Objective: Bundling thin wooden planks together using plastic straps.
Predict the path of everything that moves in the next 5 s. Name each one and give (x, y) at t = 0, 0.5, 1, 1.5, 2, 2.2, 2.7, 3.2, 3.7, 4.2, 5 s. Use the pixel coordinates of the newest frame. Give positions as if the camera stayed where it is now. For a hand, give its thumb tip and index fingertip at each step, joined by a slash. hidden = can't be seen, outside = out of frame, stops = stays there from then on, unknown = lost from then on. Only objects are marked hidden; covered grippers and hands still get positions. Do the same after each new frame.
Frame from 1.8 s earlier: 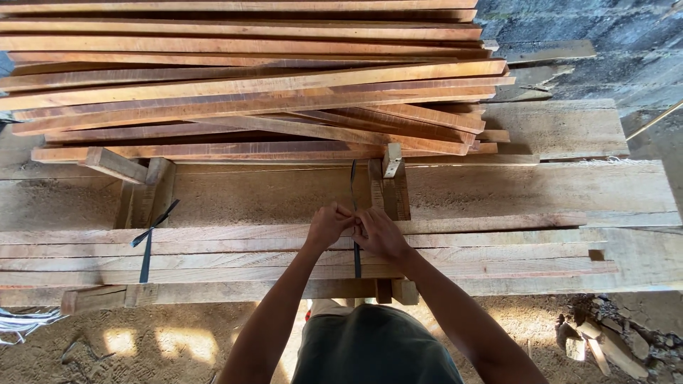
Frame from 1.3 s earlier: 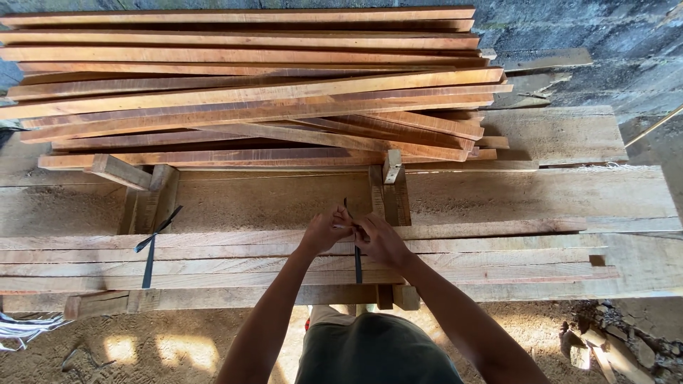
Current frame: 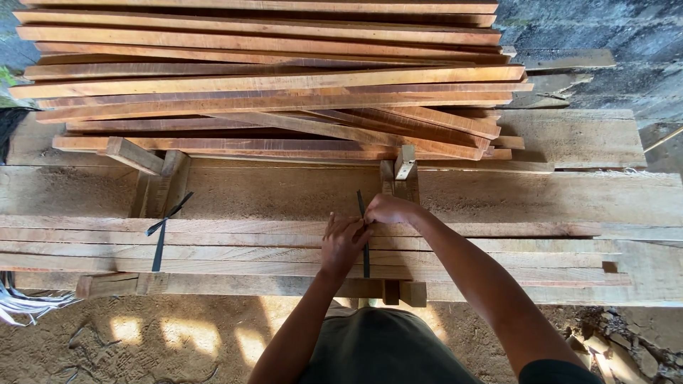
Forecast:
bundle of thin wooden planks: (309, 249) (309, 249) (309, 249) (309, 249) (309, 249) (309, 249) (309, 249) (309, 249) (286, 262) (246, 272) (257, 263)
black plastic strap: (365, 230) (367, 245) (365, 248) (365, 240) (365, 240) (364, 240) (363, 234) (362, 245) (370, 264) (353, 247) (365, 240)
left hand: (371, 230)/(363, 223) (364, 227)/(359, 227) (360, 232)/(357, 227) (359, 238)/(353, 240) (365, 231)/(361, 236) (362, 228)/(359, 235) (361, 230)/(360, 240) (346, 224)/(346, 223) (303, 246)/(298, 219) (212, 249)/(207, 225) (199, 272)/(198, 235)
right hand: (364, 222)/(365, 225) (369, 221)/(367, 224) (369, 222)/(366, 223) (368, 216)/(369, 214) (360, 204)/(366, 205) (352, 203)/(362, 203) (359, 197)/(354, 195) (362, 195)/(368, 201) (372, 201)/(377, 209) (353, 256)/(371, 231) (374, 276)/(363, 236)

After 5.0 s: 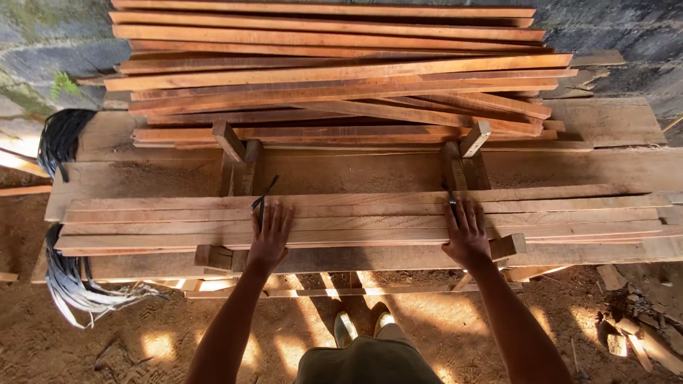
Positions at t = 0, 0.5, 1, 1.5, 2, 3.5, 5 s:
bundle of thin wooden planks: (365, 220) (365, 210) (365, 174) (363, 178) (362, 177) (372, 183) (391, 183)
black plastic strap: (451, 202) (450, 186) (453, 179) (452, 187) (460, 179) stops
left hand: (281, 251)/(293, 208) (279, 241)/(296, 194) (273, 187)/(273, 157) (285, 197)/(275, 156) (327, 199)/(326, 163) (391, 200)/(381, 167) (482, 196)/(458, 167)
right hand: (449, 244)/(445, 201) (455, 235)/(442, 186) (455, 193)/(458, 147) (446, 202)/(460, 153) (398, 194)/(400, 158) (492, 197)/(495, 162) (539, 194)/(555, 168)

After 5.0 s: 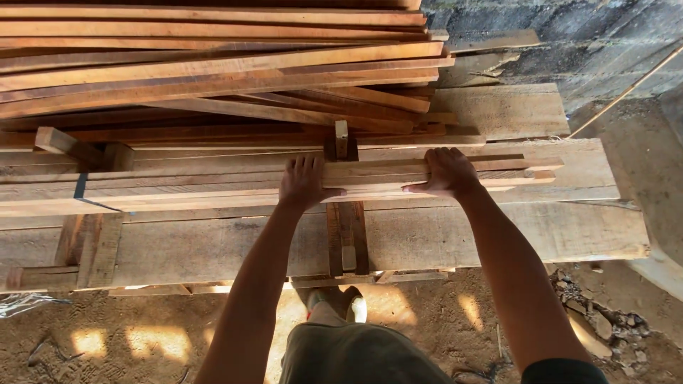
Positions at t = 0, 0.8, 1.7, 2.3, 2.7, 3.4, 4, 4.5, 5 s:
bundle of thin wooden planks: (235, 183) (248, 182) (263, 180) (264, 185) (257, 187) (217, 189) (215, 185) stops
left hand: (346, 195)/(320, 163) (339, 199)/(319, 170) (405, 189)/(380, 164) (399, 189)/(377, 165) (398, 194)/(380, 163) (252, 199)/(226, 164) (242, 204)/(221, 165) (238, 202)/(217, 164) (118, 208)/(106, 169)
right hand: (408, 191)/(430, 162) (409, 194)/(427, 165) (480, 188)/(486, 151) (483, 180)/(489, 158) (468, 190)/(484, 159) (353, 194)/(369, 166) (357, 190)/(370, 159) (330, 196)/(342, 159) (227, 202)/(230, 167)

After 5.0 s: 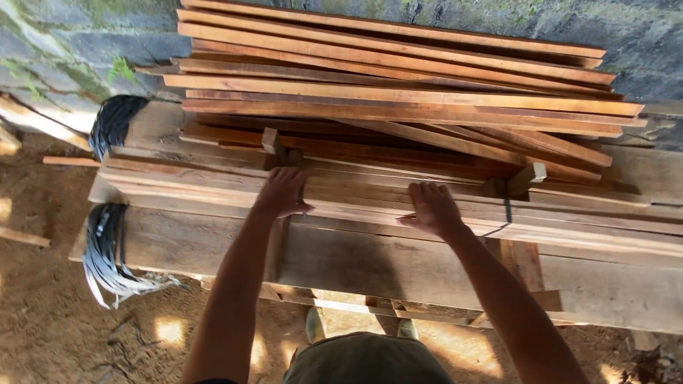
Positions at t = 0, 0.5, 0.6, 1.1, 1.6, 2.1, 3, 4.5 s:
bundle of thin wooden planks: (395, 206) (382, 207) (381, 207) (381, 205) (366, 205) (355, 200) (343, 200) (336, 190)
left hand: (306, 211)/(308, 175) (277, 207)/(275, 172) (277, 209)/(276, 173) (275, 209)/(273, 172) (270, 206)/(270, 172) (143, 156)/(108, 149) (86, 157)/(107, 162) (119, 156)/(142, 165)
right hand: (402, 224)/(414, 193) (379, 224)/(392, 197) (380, 225)/(393, 197) (379, 225)/(392, 196) (355, 221)/(371, 188) (301, 210)/(315, 177) (253, 202)/(267, 171) (228, 190)/(239, 162)

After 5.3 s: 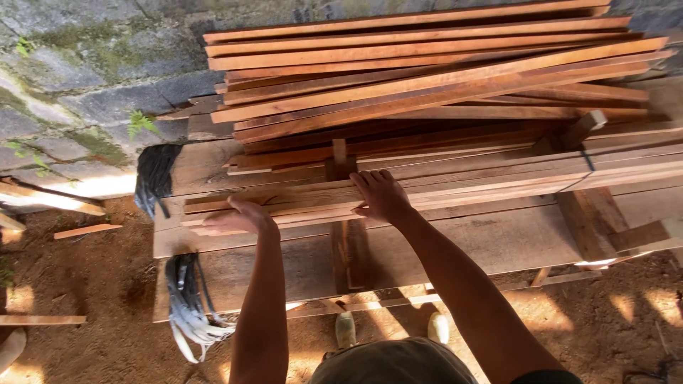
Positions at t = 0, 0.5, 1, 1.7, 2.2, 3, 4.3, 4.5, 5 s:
bundle of thin wooden planks: (464, 185) (504, 185) (514, 179) (506, 176) (503, 180) (506, 196) (495, 181) (501, 179) (494, 179)
black plastic strap: (588, 165) (588, 165) (588, 165) (588, 165) (588, 165) (588, 165) (588, 165) (588, 165) (591, 150)
left hand: (228, 200)/(202, 218) (348, 185)/(325, 176) (430, 172)/(407, 171) (449, 183)/(425, 169) (445, 206)/(427, 173) (442, 221)/(430, 193) (462, 190)/(459, 167) (493, 193)/(495, 167) (419, 204)/(444, 175)
right hand: (358, 212)/(352, 175) (466, 206)/(461, 168) (522, 196)/(524, 155) (518, 194)/(524, 154) (558, 190)/(569, 158) (564, 205)/(567, 176) (515, 186)/(526, 154) (506, 189)/(505, 163) (562, 199)/(563, 157)

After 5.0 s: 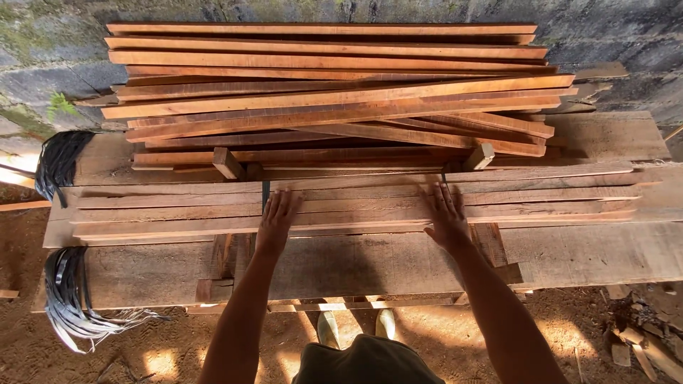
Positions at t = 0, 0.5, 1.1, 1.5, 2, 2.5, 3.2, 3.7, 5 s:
bundle of thin wooden planks: (357, 203) (355, 203) (356, 210) (358, 219) (362, 191) (361, 191) (362, 191) (360, 193) (360, 243)
black plastic strap: (444, 183) (443, 181) (453, 183) (460, 184) (471, 186) stops
left hand: (285, 221)/(302, 196) (284, 221)/(303, 196) (286, 236)/(301, 201) (282, 250)/(300, 204) (284, 213)/(291, 171) (342, 210)/(340, 170) (293, 213)/(291, 177) (290, 213)/(287, 182) (282, 260)/(284, 227)
right hand: (428, 228)/(420, 187) (433, 223)/(419, 188) (436, 232)/(422, 196) (441, 239)/(419, 198) (436, 212)/(431, 164) (374, 214)/(364, 169) (422, 211)/(424, 167) (422, 208)/(426, 174) (427, 258)/(430, 229)

